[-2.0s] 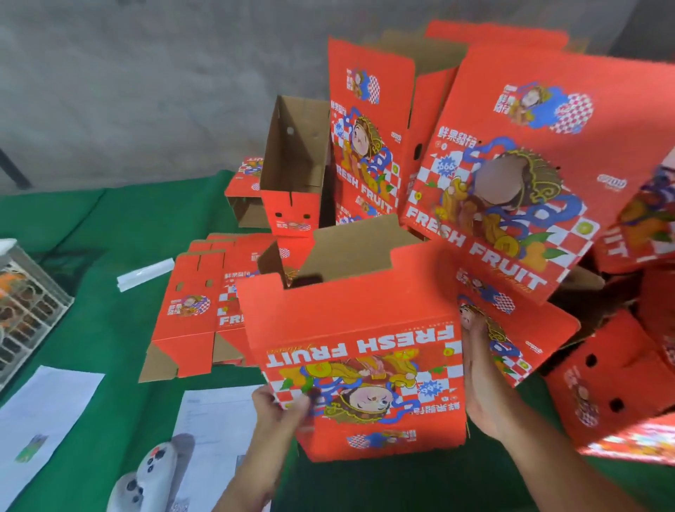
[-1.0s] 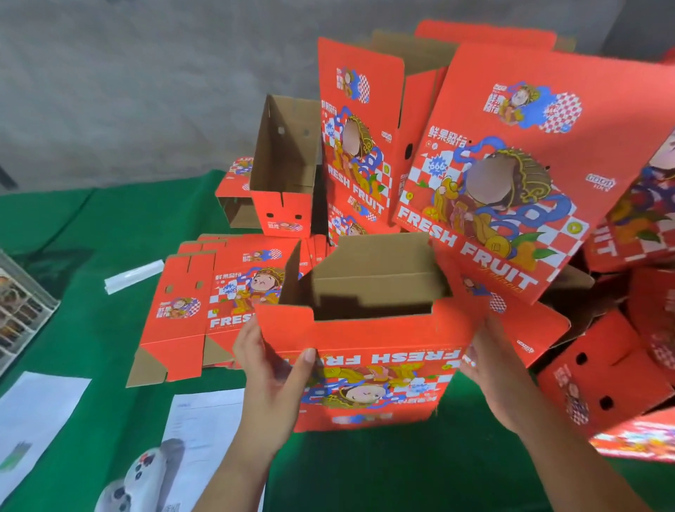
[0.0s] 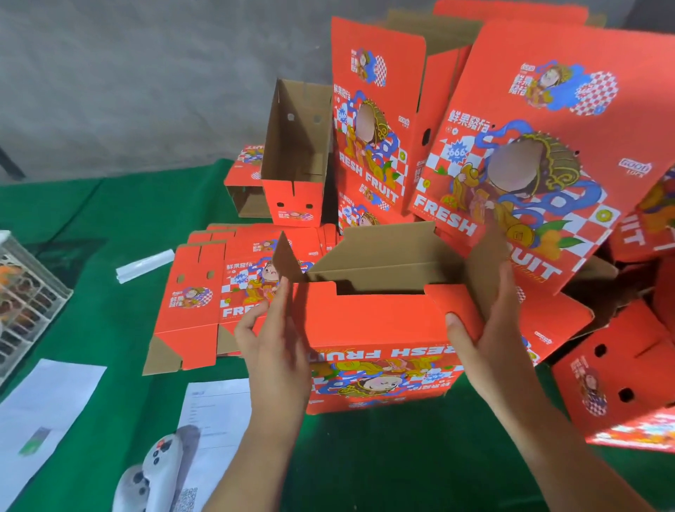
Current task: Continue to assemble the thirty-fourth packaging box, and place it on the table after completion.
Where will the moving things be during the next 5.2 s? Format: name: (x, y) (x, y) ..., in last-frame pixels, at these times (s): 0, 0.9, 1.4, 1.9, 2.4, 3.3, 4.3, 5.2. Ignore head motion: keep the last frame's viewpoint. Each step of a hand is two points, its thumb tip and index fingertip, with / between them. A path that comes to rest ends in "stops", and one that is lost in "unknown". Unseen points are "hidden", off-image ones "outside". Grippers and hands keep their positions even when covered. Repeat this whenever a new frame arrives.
red Fresh Fruit cardboard box: (378, 325) (382, 326) (389, 337) (388, 342) (421, 377) (336, 270) (289, 175) (291, 180)
red Fresh Fruit cardboard box: (234, 293) (234, 293) (234, 293) (234, 293) (234, 293) (234, 293) (234, 293) (256, 293)
left hand: (284, 332)/(279, 282) (355, 266)/(327, 233) (372, 313)/(334, 262) (308, 266)/(315, 274) (317, 325)/(330, 304) (310, 320)/(252, 274) (293, 206)/(285, 181) (316, 335)/(300, 309)
right hand: (452, 316)/(501, 264) (447, 310)/(440, 295) (410, 311)/(436, 264) (444, 270)/(449, 268) (487, 277)/(470, 284) (412, 296)/(411, 254) (281, 177)/(312, 145) (325, 308)/(344, 307)

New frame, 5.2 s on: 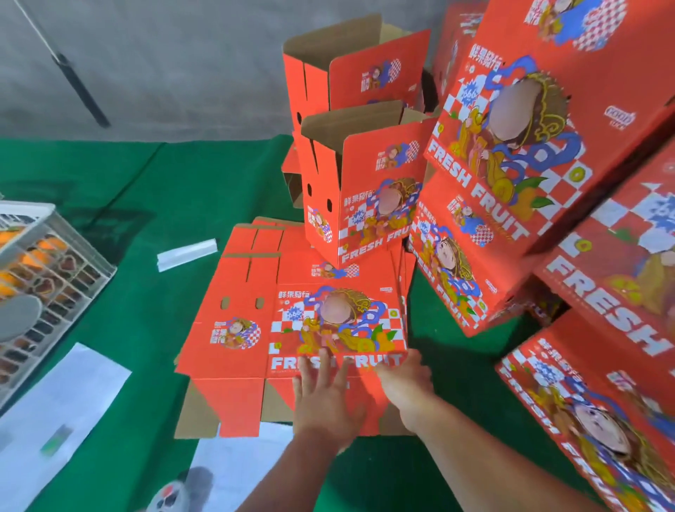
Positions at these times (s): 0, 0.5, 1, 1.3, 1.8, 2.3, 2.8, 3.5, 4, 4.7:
red Fresh Fruit cardboard box: (295, 333) (392, 445) (408, 431) (406, 456) (389, 452) (376, 483) outside outside outside outside
left hand: (361, 396)/(346, 353) (297, 427)/(290, 441) (299, 433)/(289, 417) (295, 442)/(283, 408) (284, 444)/(278, 443) (194, 410)/(234, 397) (347, 462)/(349, 375) (316, 435)/(295, 370) (372, 382)/(317, 320) (339, 417)/(286, 359)
right hand: (378, 361)/(401, 358) (509, 445)/(495, 463) (521, 457)/(543, 432) (532, 469)/(544, 435) (529, 467)/(546, 433) (614, 443)/(583, 424) (592, 453)/(557, 386) outside/(672, 460) outside outside

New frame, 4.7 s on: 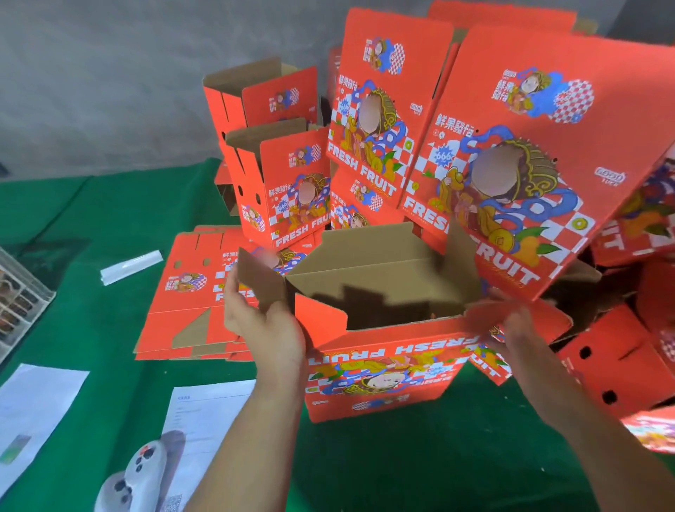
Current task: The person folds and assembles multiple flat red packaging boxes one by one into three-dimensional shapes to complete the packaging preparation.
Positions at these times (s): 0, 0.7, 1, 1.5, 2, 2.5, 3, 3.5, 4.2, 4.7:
red Fresh Fruit cardboard box: (380, 325) (372, 327) (375, 327) (369, 328) (372, 336) (369, 339) (381, 355) (333, 300) (260, 99) (285, 50)
left hand: (276, 306)/(232, 266) (264, 297)/(251, 260) (298, 314)/(314, 305) (349, 287)/(336, 271) (324, 261)/(315, 283) (342, 282)/(318, 260) (302, 304)/(310, 319) (267, 303)/(296, 320) (269, 157)/(169, 132) (261, 113)/(247, 95)
right hand: (448, 316)/(473, 315) (450, 308)/(485, 255) (447, 313)/(477, 247) (451, 310)/(442, 265) (443, 267)/(433, 293) (385, 288)/(417, 254) (451, 246)/(453, 266) (414, 282)/(420, 248) (289, 213)/(344, 113) (297, 103)/(313, 66)

